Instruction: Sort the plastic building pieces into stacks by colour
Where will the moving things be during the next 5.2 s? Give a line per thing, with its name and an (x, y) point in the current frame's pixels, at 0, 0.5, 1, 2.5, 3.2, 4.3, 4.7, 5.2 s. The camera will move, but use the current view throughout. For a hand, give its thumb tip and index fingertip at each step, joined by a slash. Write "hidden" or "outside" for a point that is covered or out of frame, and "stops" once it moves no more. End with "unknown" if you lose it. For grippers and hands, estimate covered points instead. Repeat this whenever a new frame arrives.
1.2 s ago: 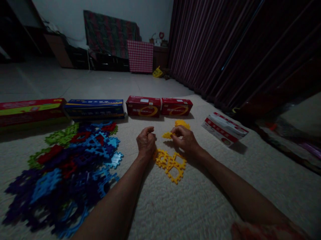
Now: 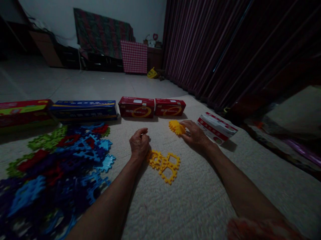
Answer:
yellow square frame piece: (173, 161) (173, 161) (174, 160) (181, 131) (179, 132) hidden hidden hidden
yellow open frame piece: (155, 159) (155, 159) (155, 159) (155, 159) (153, 157) (181, 131) stops
left hand: (145, 136)/(148, 130) (141, 136)/(143, 129) (142, 135)/(144, 129) (143, 136)/(145, 129) (141, 135)/(141, 128) stops
right hand: (182, 135)/(178, 124) (173, 150)/(170, 149) (175, 157)/(176, 157) (184, 131)/(185, 131) (158, 157)/(159, 151) (185, 136)/(178, 125) (185, 139)/(177, 127) (161, 160)/(160, 155)

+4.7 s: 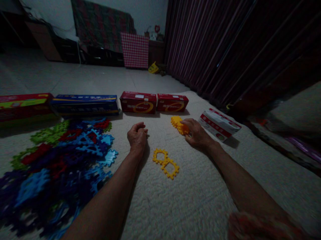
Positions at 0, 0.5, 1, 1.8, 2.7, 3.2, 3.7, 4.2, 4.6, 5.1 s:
yellow round-hole piece: (160, 157) (160, 156) (163, 144) (180, 128) (184, 125) hidden hidden hidden hidden hidden
yellow square frame piece: (170, 168) (170, 168) (170, 168) (170, 168) (170, 168) (168, 168) (186, 142) (186, 130) (187, 131) (186, 133)
left hand: (144, 130)/(144, 124) (143, 130)/(144, 123) (144, 131)/(144, 123) (144, 130)/(145, 124) (146, 130)/(149, 125) (149, 141)/(152, 138) (146, 149)/(149, 143) (146, 148)/(152, 142) (146, 148)/(152, 141) (137, 143)/(144, 135)
right hand: (188, 134)/(180, 123) (164, 155)/(162, 150) (164, 143)/(162, 145) (182, 135)/(173, 122) (177, 142)/(169, 134) (167, 178)/(164, 156) (182, 147)/(185, 134) (182, 133)/(189, 124) (181, 133)/(191, 125) (166, 142)/(163, 139)

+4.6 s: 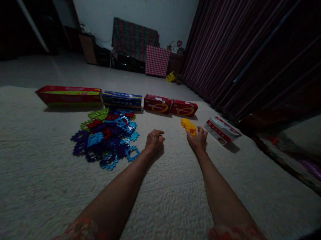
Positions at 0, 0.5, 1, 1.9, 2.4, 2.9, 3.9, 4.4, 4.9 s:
bunch of green plastic pieces: (98, 115) (98, 115) (98, 115) (98, 115) (98, 115) (98, 115) (105, 117) (103, 119) (100, 119)
left hand: (158, 137)/(163, 133) (153, 132)/(158, 127) (136, 125)/(139, 119) (125, 125)/(127, 125) (100, 115)/(105, 107) (102, 120)/(106, 113) (103, 124)/(107, 117) (102, 124)/(107, 116) (99, 122)/(106, 116)
right hand: (187, 132)/(196, 127) (174, 136)/(172, 134) (166, 136)/(163, 132) (147, 131)/(143, 127) (134, 127)/(132, 124) (132, 129)/(131, 127) stops

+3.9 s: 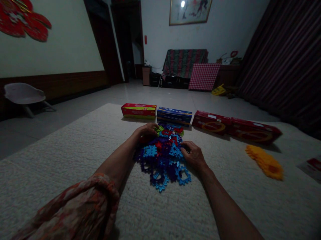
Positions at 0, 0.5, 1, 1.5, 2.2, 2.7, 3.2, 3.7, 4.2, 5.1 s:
bunch of green plastic pieces: (159, 130) (158, 131) (157, 132) (168, 121) (207, 140) stops
green toothed plastic piece: (182, 133) (182, 133) (182, 133) (182, 133) (182, 133) (182, 133) (185, 135) (198, 133) (203, 147) (203, 147)
left hand: (155, 136)/(158, 129) (155, 135)/(158, 129) (153, 133)/(158, 128) (164, 125)/(168, 119) (177, 127)/(180, 122) (179, 130)/(176, 130) (182, 137)/(187, 137) (202, 132)/(204, 130) (166, 123)/(167, 124) (162, 132)/(161, 132)
right hand: (182, 148)/(180, 145) (182, 148)/(179, 145) (182, 148)/(179, 146) (192, 140)/(191, 137) (198, 141)/(194, 136) (192, 143)/(189, 140) (192, 143)/(189, 140) (224, 142)/(223, 138) (215, 141)/(213, 137) (212, 141)/(208, 138)

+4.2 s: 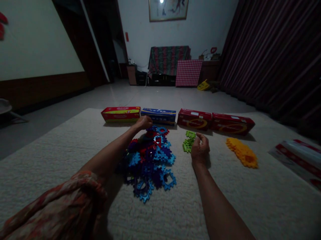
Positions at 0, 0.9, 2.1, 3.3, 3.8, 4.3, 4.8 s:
green open frame piece: hidden (142, 135) (175, 140) stops
green round-hole gear piece: (121, 144) (121, 144) (121, 144) (125, 148) (129, 139) (148, 145) (153, 142)
left hand: (151, 125)/(152, 125) (148, 134)/(147, 135) (171, 128)/(171, 127) (125, 145)/(128, 140) (129, 133)/(131, 129) (148, 139)/(149, 136) (146, 135)/(148, 134)
right hand: (198, 138)/(196, 134) (195, 139)/(191, 135) (200, 138)/(197, 134) (176, 146)/(174, 144) (180, 143)/(176, 140) (149, 152)/(151, 142) (156, 150)/(155, 139)

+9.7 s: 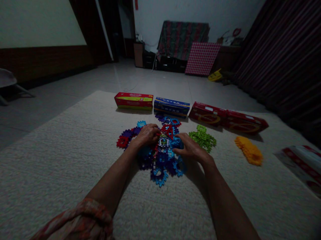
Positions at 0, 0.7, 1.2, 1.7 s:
green toothed frame piece: (164, 141) (164, 138) (165, 136) (191, 134)
left hand: (157, 136)/(160, 135) (159, 137)/(161, 137) (158, 134)/(160, 133) (148, 128)/(151, 126)
right hand: (174, 149)/(172, 137) (166, 152)/(166, 143) (169, 138)/(168, 132) (195, 129)/(191, 129)

